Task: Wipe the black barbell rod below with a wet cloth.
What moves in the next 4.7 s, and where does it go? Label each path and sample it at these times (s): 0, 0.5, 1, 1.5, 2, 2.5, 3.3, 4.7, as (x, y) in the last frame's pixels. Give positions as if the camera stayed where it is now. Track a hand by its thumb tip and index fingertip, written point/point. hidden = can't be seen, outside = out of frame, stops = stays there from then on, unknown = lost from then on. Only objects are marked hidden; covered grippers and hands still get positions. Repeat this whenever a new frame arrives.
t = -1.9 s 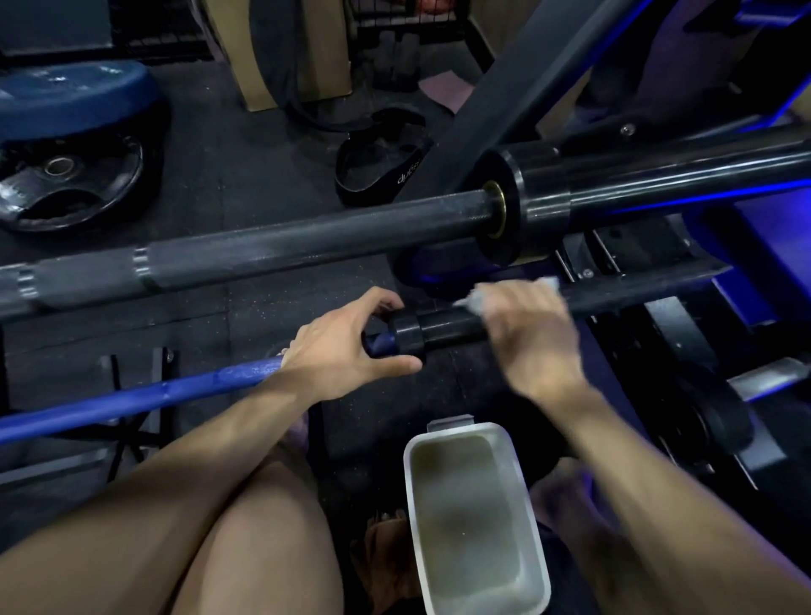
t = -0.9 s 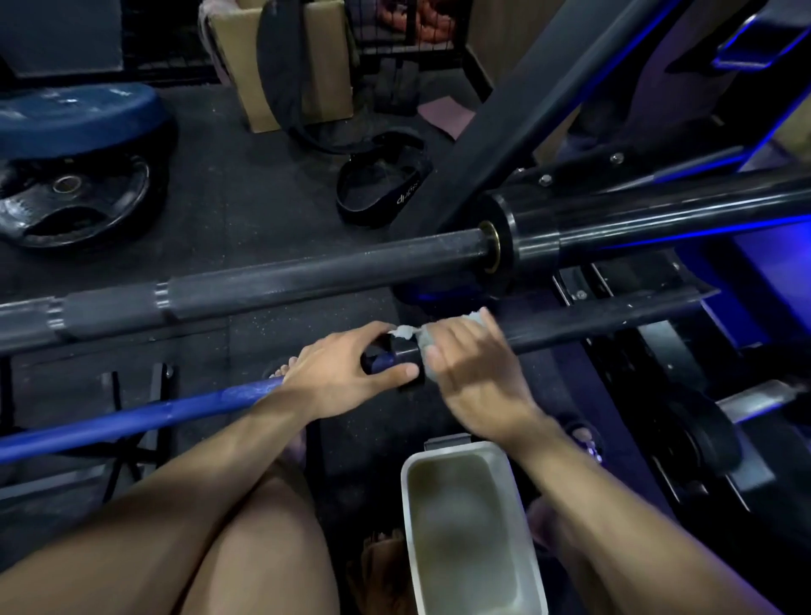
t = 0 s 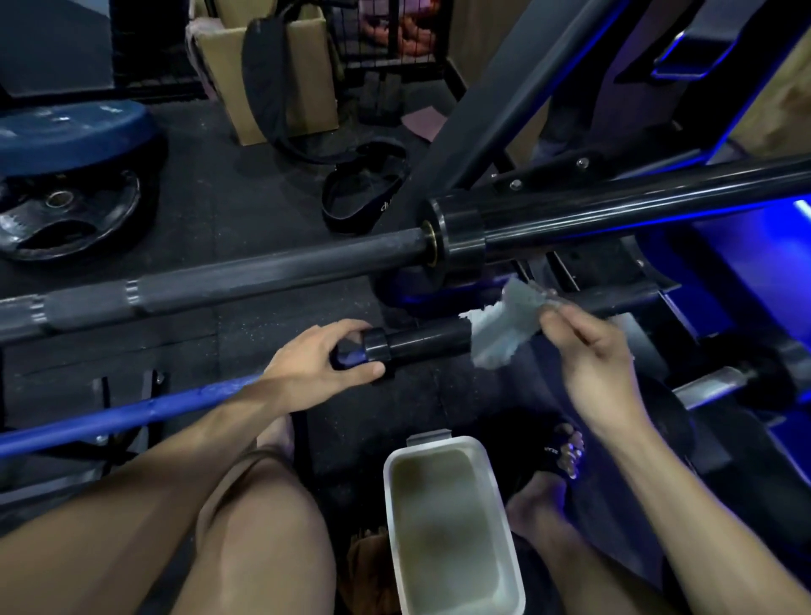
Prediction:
small light blue cloth: (504, 322) (539, 376) (467, 323) (474, 313) (424, 336) (495, 297) (604, 272) (556, 291)
left hand: (383, 366)/(373, 327) (386, 376)/(380, 327) (388, 363)/(377, 326) (389, 372)/(385, 328) (389, 398)/(403, 327) (407, 381)/(406, 320) (408, 393)/(422, 314) (408, 392)/(422, 313)
right hand: (544, 312)/(528, 298) (572, 324)/(546, 330) (438, 343)/(433, 325) (441, 328)/(437, 328) (427, 334)/(424, 313) (500, 302)/(496, 310) (619, 251)/(594, 264) (553, 301)/(551, 291)

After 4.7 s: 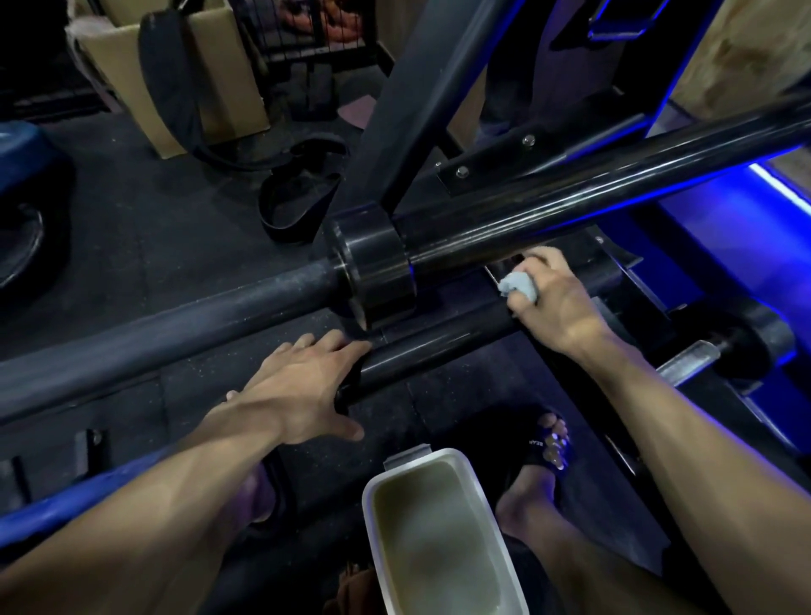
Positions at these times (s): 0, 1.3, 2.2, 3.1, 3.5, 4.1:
small light blue cloth: (518, 285) (445, 335) (371, 375) (432, 331) (452, 320) (606, 258)
left hand: (368, 429)/(374, 333) (348, 405)/(351, 322) (335, 399)/(337, 343) (383, 389)/(381, 324) (436, 344)/(427, 329) (442, 335)/(436, 320)
right hand: (517, 298)/(513, 287) (452, 331)/(447, 319) (390, 383)/(363, 340) (436, 336)/(430, 309) (452, 344)/(443, 332) (621, 270)/(607, 261)

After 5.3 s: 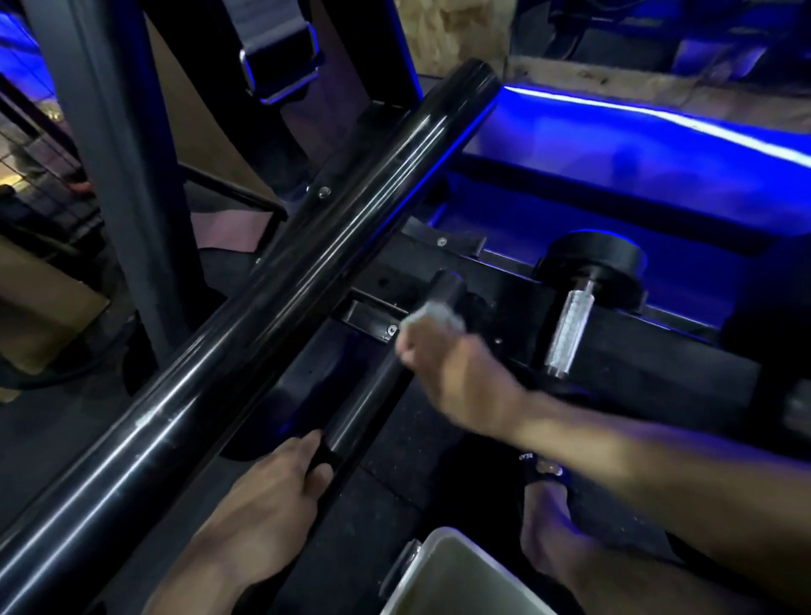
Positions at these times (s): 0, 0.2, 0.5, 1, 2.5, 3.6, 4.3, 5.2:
small light blue cloth: (431, 317) (466, 269) (453, 294) (470, 295) (364, 357) (464, 261) (398, 331) (433, 268)
left hand: (323, 451)/(313, 413) (322, 454)/(312, 414) (323, 454)/(312, 417) (324, 457)/(312, 416) (326, 458)/(319, 419) (315, 450)/(324, 403) (335, 451)/(324, 406) (338, 450)/(331, 409)
right hand: (433, 334)/(423, 330) (436, 305)/(430, 309) (435, 302)/(427, 306) (470, 255)/(469, 248) (392, 362)/(403, 365) (423, 296)/(432, 300) (375, 366)/(359, 338) (409, 313)/(408, 275)

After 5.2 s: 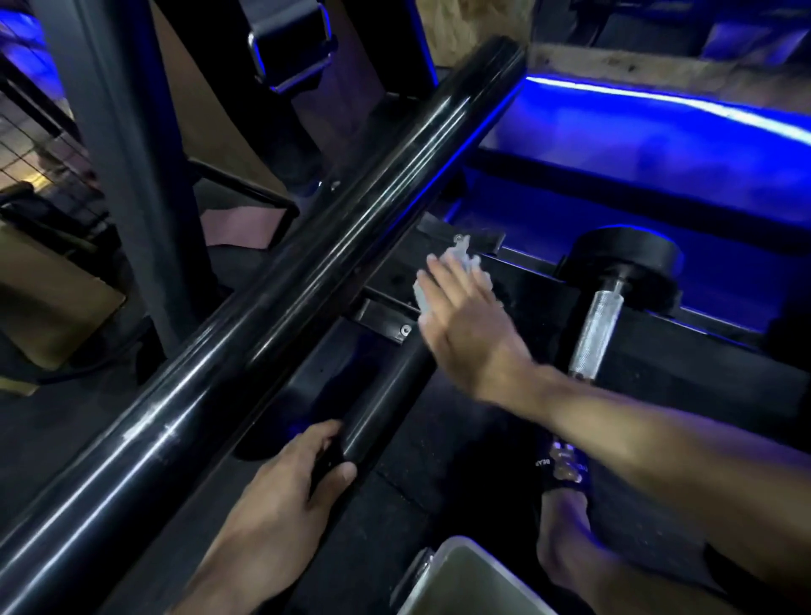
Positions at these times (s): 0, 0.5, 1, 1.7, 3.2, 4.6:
small light blue cloth: (451, 266) (404, 337) (376, 404) (420, 318) (438, 318) (424, 348)
left hand: (350, 458)/(342, 414) (354, 468)/(344, 433) (356, 464)/(346, 438) (355, 463)/(347, 433) (348, 479)/(340, 431) (309, 572)/(289, 533)
right hand: (425, 313)/(424, 273) (386, 398)/(382, 348) (408, 359)/(415, 370) (393, 371)/(403, 340) (432, 309)/(440, 296) (408, 305)/(435, 318)

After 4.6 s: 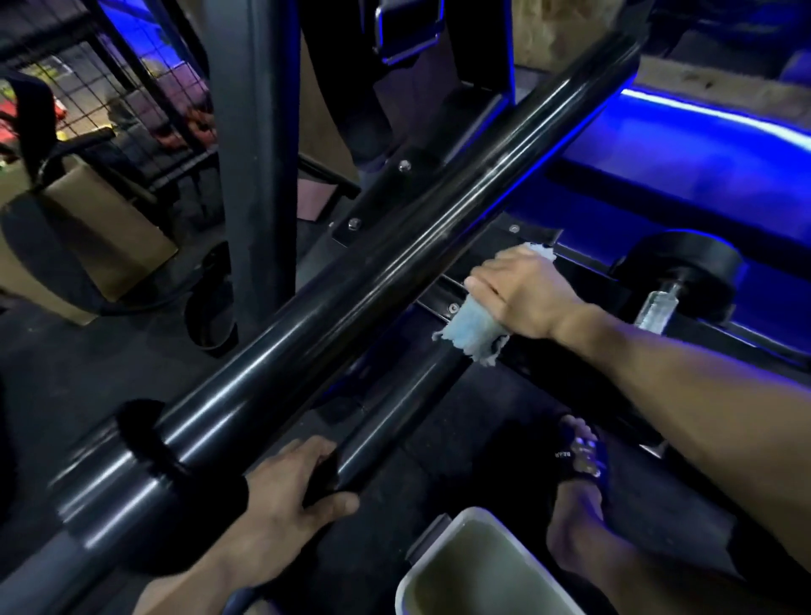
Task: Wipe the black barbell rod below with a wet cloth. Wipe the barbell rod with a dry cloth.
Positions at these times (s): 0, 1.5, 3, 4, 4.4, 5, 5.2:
small light blue cloth: (482, 320) (469, 327) outside outside outside outside outside
left hand: (366, 493)/(347, 460) (300, 509)/(298, 491) outside outside outside outside outside
right hand: (474, 276)/(494, 294) (448, 305)/(467, 313) outside outside outside outside outside

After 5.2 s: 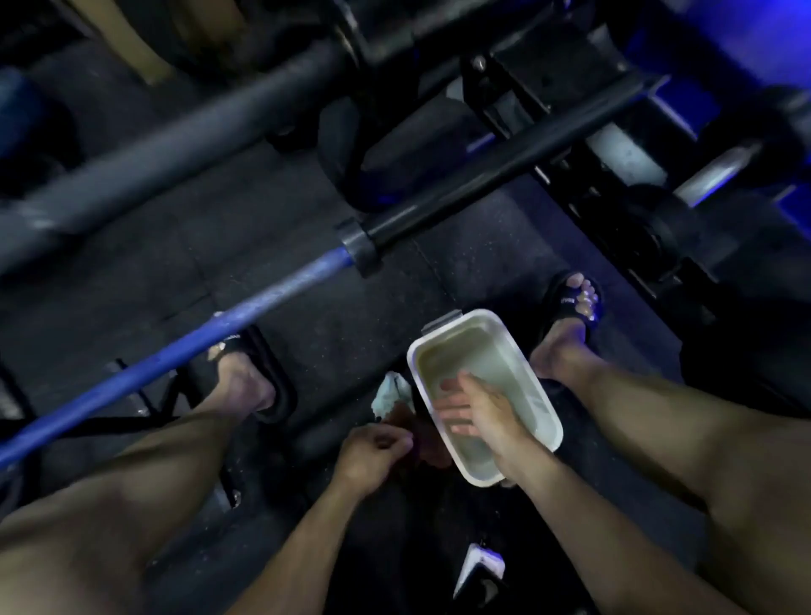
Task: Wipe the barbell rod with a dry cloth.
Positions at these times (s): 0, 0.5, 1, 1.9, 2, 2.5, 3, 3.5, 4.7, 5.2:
brown cloth: (417, 437) outside hidden hidden hidden hidden hidden hidden hidden hidden

